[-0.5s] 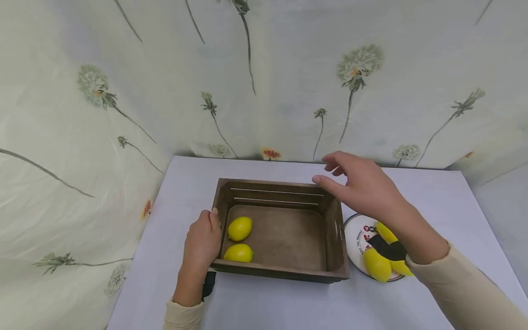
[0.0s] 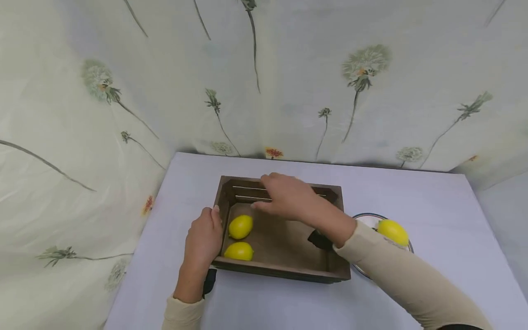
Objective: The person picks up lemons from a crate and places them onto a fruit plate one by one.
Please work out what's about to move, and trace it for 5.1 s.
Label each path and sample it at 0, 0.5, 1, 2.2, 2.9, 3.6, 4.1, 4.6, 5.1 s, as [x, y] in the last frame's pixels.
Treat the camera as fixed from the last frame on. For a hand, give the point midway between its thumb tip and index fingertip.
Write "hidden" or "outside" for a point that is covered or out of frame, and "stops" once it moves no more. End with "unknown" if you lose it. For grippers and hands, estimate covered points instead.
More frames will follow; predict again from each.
yellow lemon: [241, 226] [237, 229] [244, 227] hidden [240, 221] [245, 222] [259, 220] [302, 216] [362, 218]
right hand: [268, 195] [246, 222] [258, 226] [254, 215] [254, 214] [254, 215] [265, 215] [310, 216] [365, 218]

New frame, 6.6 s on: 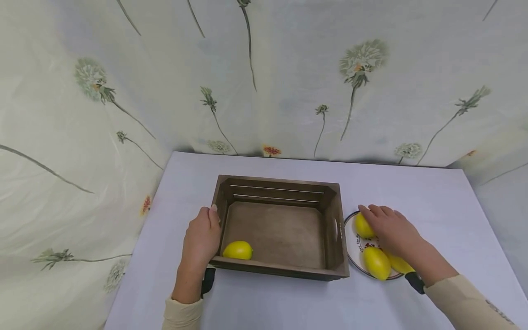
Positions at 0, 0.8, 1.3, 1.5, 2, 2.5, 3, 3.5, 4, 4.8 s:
yellow lemon: [238, 251] [238, 251] [238, 251] [238, 251] [233, 251] [234, 249] [240, 241] [237, 238] [238, 229] [319, 219]
right hand: [373, 223] [357, 189] [253, 222] [247, 244] [252, 245] [254, 243] [258, 236] [254, 233] [251, 226] [323, 221]

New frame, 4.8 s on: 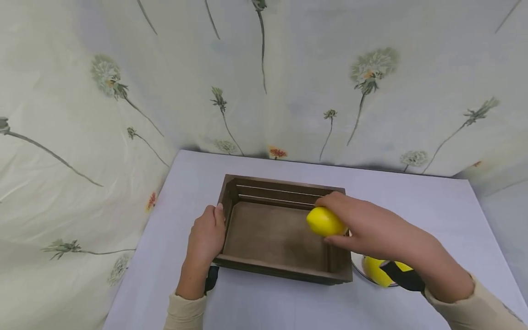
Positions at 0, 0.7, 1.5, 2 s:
yellow lemon: [326, 222] [367, 236] [356, 243] [356, 243]
right hand: [329, 224] [367, 236] [359, 242] [359, 243]

